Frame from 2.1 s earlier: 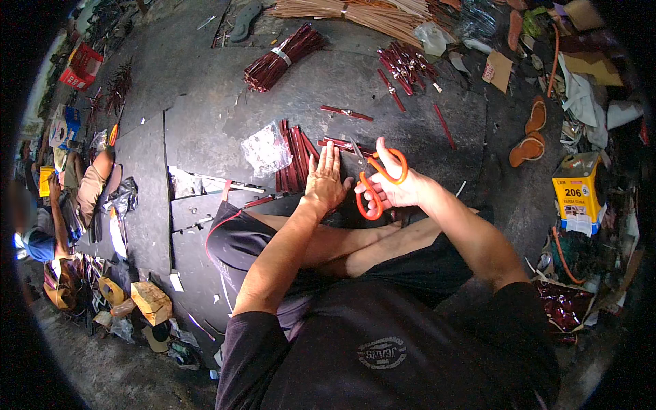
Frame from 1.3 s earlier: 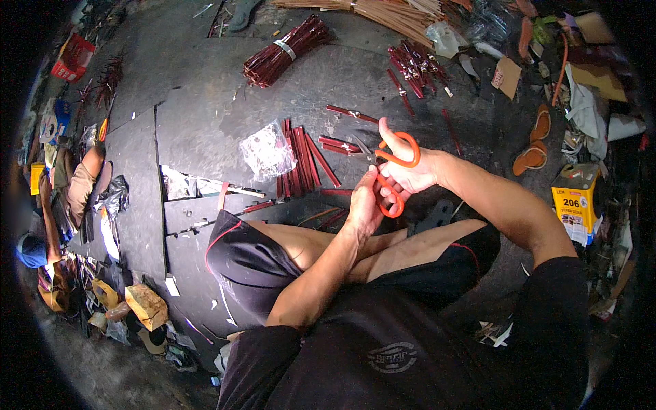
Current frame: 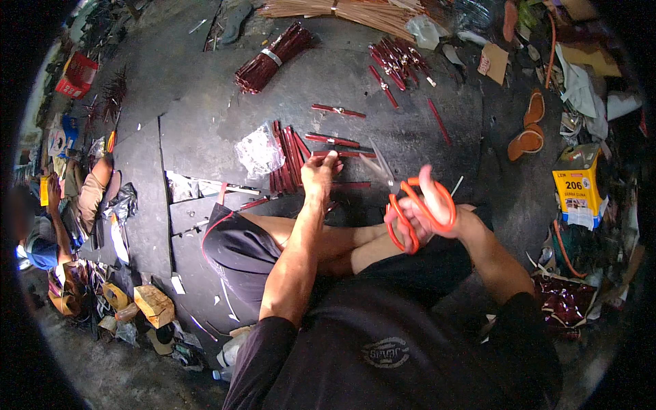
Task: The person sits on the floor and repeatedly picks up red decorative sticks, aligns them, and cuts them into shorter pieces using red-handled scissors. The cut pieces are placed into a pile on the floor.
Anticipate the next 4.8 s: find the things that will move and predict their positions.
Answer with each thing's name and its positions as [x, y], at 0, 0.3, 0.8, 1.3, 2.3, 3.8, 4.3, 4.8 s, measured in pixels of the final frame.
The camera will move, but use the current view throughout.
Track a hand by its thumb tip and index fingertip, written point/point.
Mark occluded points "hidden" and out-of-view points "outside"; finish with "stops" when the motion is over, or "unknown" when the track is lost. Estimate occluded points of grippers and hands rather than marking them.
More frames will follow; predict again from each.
orange-red handled scissors: [401, 195] [389, 189] [382, 188] [380, 187] [374, 162] [422, 136] stops
dark red strip: [341, 154] [342, 161] [342, 161] [342, 161] [333, 160] [209, 144] [225, 141] [224, 144]
left hand: [334, 154]/[332, 156] [338, 160]/[336, 164] [340, 161]/[335, 164] [340, 161]/[334, 164] [375, 173]/[387, 175] [199, 147]/[202, 147] [219, 140]/[222, 136] [220, 138]/[224, 134]
right hand: [421, 167]/[391, 225] [403, 154]/[381, 212] [395, 157]/[379, 213] [395, 157]/[379, 212] [363, 122]/[381, 190] [390, 133]/[395, 125] [273, 166]/[266, 160] [274, 156]/[269, 149]

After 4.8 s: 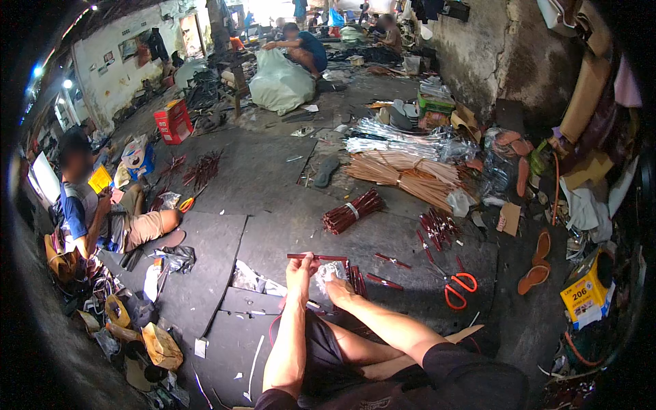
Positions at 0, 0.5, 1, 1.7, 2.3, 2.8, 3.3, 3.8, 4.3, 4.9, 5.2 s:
dark red strip: [317, 257] [327, 254] [325, 256] [328, 262] [394, 284] [401, 296] [402, 296] [401, 298] [411, 273] [400, 266] [406, 263]
small metal ornament: hidden hidden hidden [345, 259] [405, 277] [411, 290] [410, 289] [410, 289] [420, 265] [431, 264] [421, 271]
left hand: [315, 252]/[317, 251] [318, 252]/[319, 251] [320, 253]/[320, 252] [327, 257]/[331, 257] [394, 277]/[400, 280] [398, 290]/[406, 290] [400, 288]/[409, 292] [400, 290]/[409, 292] [413, 270]/[418, 271] [397, 261]/[400, 260] [396, 262]/[402, 258]
right hand: [338, 282]/[335, 276] [338, 284]/[340, 277] [343, 277]/[343, 276] [343, 263]/[342, 260] [406, 286]/[409, 274] [412, 305]/[413, 283] [416, 300]/[417, 285] [419, 298]/[418, 285] [425, 273]/[426, 266] [436, 270]/[436, 265] [429, 277]/[430, 271]

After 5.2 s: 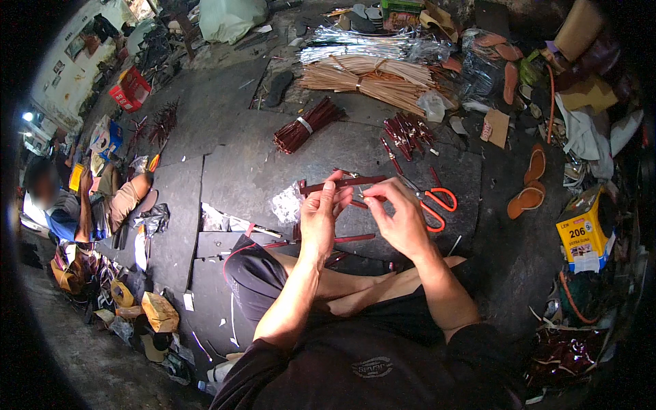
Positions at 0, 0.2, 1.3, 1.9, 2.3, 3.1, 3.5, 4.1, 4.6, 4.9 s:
dark red strip: [344, 183] [353, 186] [351, 193] [356, 194] [361, 203] [361, 192] [358, 193] stops
small metal ornament: [361, 193] [360, 194] [356, 199] [362, 204] [366, 207] [362, 197] [357, 198] stops
left hand: [330, 183]/[342, 177] [338, 187]/[349, 177] [347, 197]/[352, 187] [359, 207]/[354, 191] [359, 211]/[358, 196] [356, 208]/[348, 192] stops
right hand: [372, 200]/[372, 192] [366, 206]/[360, 188] [368, 207]/[365, 198] [369, 207]/[366, 198] [373, 209]/[367, 202] [366, 208]/[370, 196] stops

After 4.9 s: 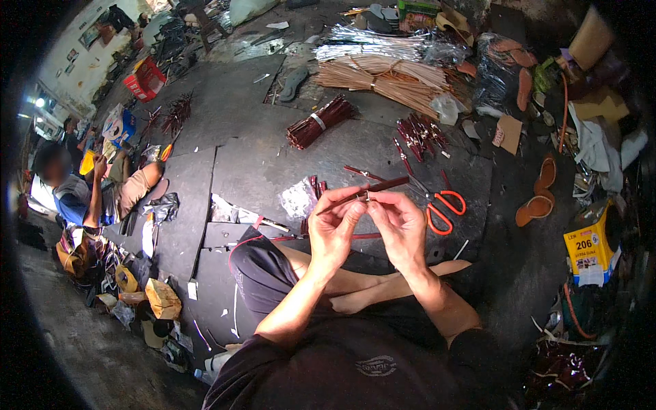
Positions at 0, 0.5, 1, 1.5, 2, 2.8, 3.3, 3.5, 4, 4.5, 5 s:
dark red strip: [364, 192] [364, 194] [367, 204] [359, 207] [340, 208] [344, 188] [349, 189] stops
small metal ornament: [364, 196] [366, 199] [368, 207] hidden hidden [348, 198] [352, 197] [352, 196] hidden hidden hidden
left hand: [362, 205]/[355, 187] [363, 208]/[356, 191] [362, 214]/[363, 199] [357, 211]/[357, 201] [336, 205]/[340, 201] [339, 189]/[338, 176] [340, 189]/[340, 175] [343, 191]/[342, 178] [351, 195]/[349, 184] [354, 199]/[352, 187] [348, 199]/[343, 185]
right hand: [371, 207]/[371, 196] [373, 208]/[371, 199] [374, 216]/[376, 196] [367, 214]/[369, 206] [350, 218]/[352, 205] [357, 195]/[359, 185] [363, 200]/[360, 191] [361, 201]/[362, 192] [362, 195]/[362, 193] [360, 206]/[366, 195] [358, 203]/[360, 196]

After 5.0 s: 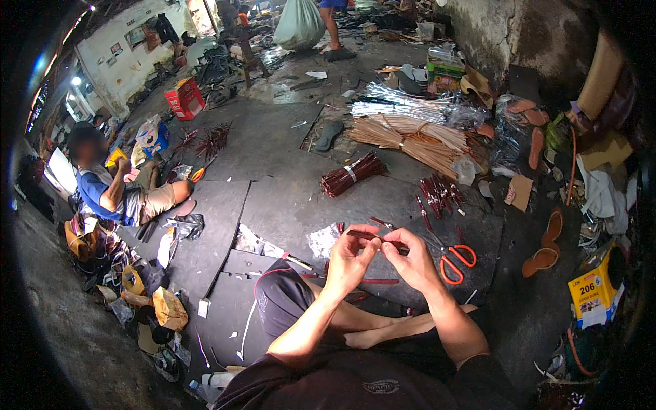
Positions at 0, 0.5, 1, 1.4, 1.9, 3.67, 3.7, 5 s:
dark red strip: [378, 239] [376, 235] [379, 236] [379, 241] [372, 238] [375, 248] [374, 246] [360, 238]
left hand: [377, 243]/[374, 231] [375, 235]/[373, 229] [376, 234]/[372, 230] [378, 243]/[372, 229] [370, 234]/[370, 229] [372, 248]/[370, 238] [371, 248]/[369, 237] [356, 238]/[352, 231]
right hand: [385, 247]/[387, 242] [384, 246]/[386, 240] [382, 245]/[387, 240] [384, 248]/[388, 240] [382, 247]/[382, 234] [379, 256]/[377, 263] [378, 256]/[376, 261] [381, 243]/[382, 244]

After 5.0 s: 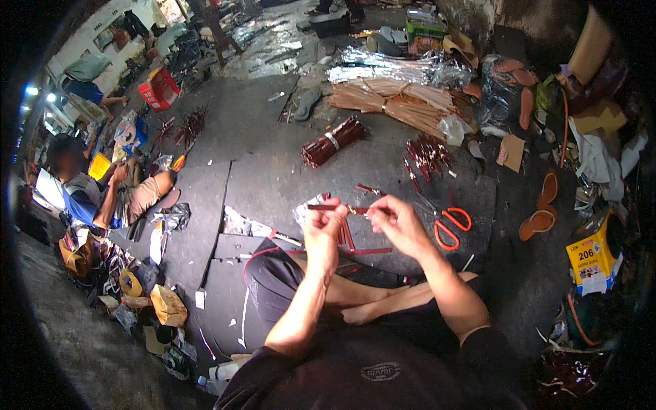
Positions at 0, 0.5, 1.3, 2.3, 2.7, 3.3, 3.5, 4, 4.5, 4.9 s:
dark red strip: [346, 209] [359, 203] [399, 160] [375, 193] stops
small metal ornament: [351, 210] [359, 203] [397, 157] [375, 193] stops
left hand: [343, 210]/[338, 202] [318, 204]/[325, 198] [278, 190]/[281, 184] [319, 223]/[317, 217] [319, 225]/[318, 220] stops
right hand: [370, 213]/[370, 213] [400, 199]/[389, 196] [413, 181]/[409, 179] [394, 199]/[397, 199] [416, 187]/[420, 185] [408, 181]/[411, 178] [390, 192]/[392, 191] [391, 198]/[393, 196] [413, 186]/[415, 183] [411, 186]/[414, 184]

